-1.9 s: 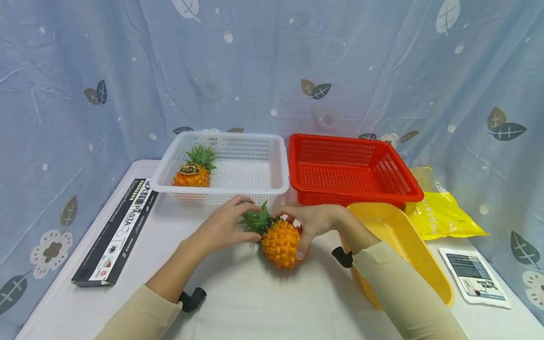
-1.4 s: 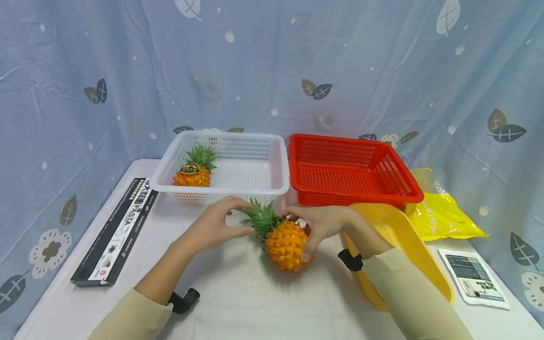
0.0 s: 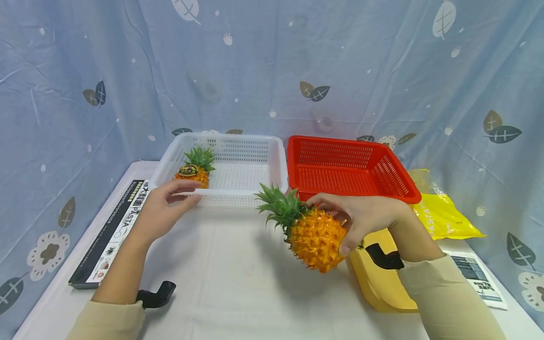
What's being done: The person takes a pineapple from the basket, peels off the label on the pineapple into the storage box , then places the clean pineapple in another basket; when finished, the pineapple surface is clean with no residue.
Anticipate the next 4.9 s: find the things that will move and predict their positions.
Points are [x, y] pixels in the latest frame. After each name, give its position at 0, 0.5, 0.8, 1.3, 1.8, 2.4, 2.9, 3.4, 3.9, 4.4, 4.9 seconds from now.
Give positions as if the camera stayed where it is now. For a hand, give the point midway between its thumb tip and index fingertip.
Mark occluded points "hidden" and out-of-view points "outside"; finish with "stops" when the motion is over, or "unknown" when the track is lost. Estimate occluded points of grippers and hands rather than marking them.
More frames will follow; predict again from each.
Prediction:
small pineapple: [311, 235] [319, 210] [327, 197] [342, 181] [358, 172] [368, 163] [370, 165] [371, 171] [370, 174] [367, 176] [363, 177]
left hand: [200, 191] [179, 184] [169, 182] [156, 181] [145, 180] [153, 181] stops
right hand: [323, 231] [333, 209] [341, 197] [356, 178] [368, 167] [378, 158] [381, 161] [381, 166] [380, 174] [377, 177] [375, 180]

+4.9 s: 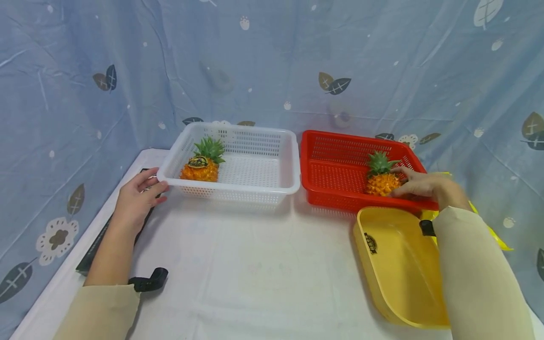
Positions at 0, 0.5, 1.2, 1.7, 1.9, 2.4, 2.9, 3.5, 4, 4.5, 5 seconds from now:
right hand: [394, 182] [394, 183] [388, 181] [397, 186] [402, 186] [403, 185] [400, 169] [357, 156] [320, 157] [288, 153] [260, 147]

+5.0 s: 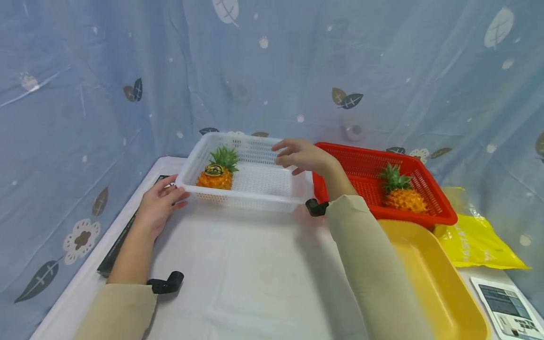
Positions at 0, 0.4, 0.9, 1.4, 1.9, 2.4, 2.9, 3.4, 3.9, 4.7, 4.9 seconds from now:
right hand: [276, 156] [259, 153] [240, 153] [235, 151] [229, 157] [222, 164] [217, 170] [217, 172] [216, 175] stops

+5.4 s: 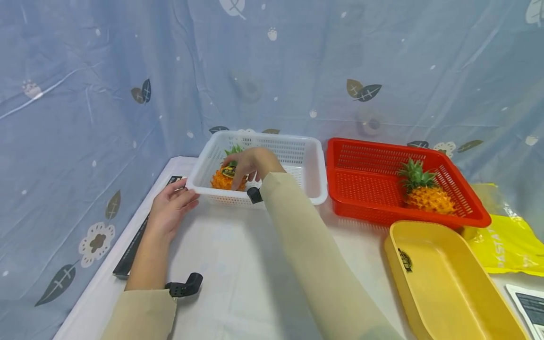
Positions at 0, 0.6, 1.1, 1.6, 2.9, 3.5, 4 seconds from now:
small pineapple with sticker: [228, 175] [228, 174] [228, 174] [229, 175] [232, 171] [238, 168] [245, 166]
black and gold sticker label: [229, 170] [229, 170] [229, 171] [227, 170] [232, 163] [240, 156] [247, 153]
right hand: [227, 178] [227, 177] [229, 179] [225, 179] [229, 171] [235, 164] [243, 161]

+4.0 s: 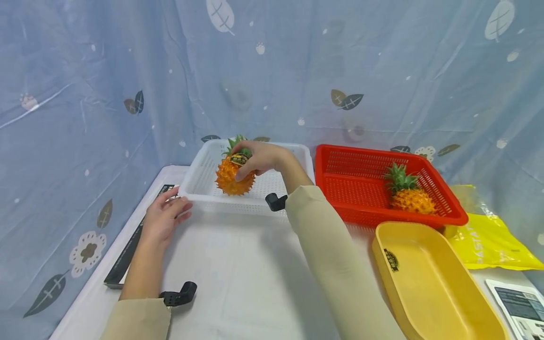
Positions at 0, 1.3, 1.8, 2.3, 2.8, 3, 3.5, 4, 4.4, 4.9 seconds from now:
small pineapple with sticker: [235, 172] [270, 176] [282, 193] [297, 213] [306, 234] [309, 241] [308, 265] [306, 280] [303, 280] [301, 279]
black and gold sticker label: [238, 159] [278, 166] [290, 183] [304, 205] [315, 230] [319, 236] [320, 258] [315, 273] [311, 273] [310, 272]
right hand: [233, 167] [269, 173] [283, 191] [297, 216] [308, 240] [312, 248] [314, 272] [311, 288] stops

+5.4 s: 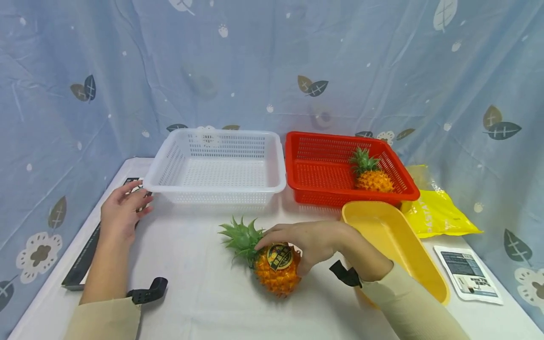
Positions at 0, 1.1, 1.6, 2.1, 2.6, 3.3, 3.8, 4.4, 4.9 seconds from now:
left hand: [142, 184] [257, 231] [272, 251] [269, 252] [267, 255] [271, 258] stops
right hand: [279, 265] [284, 252] [289, 256] [288, 251] [293, 244] stops

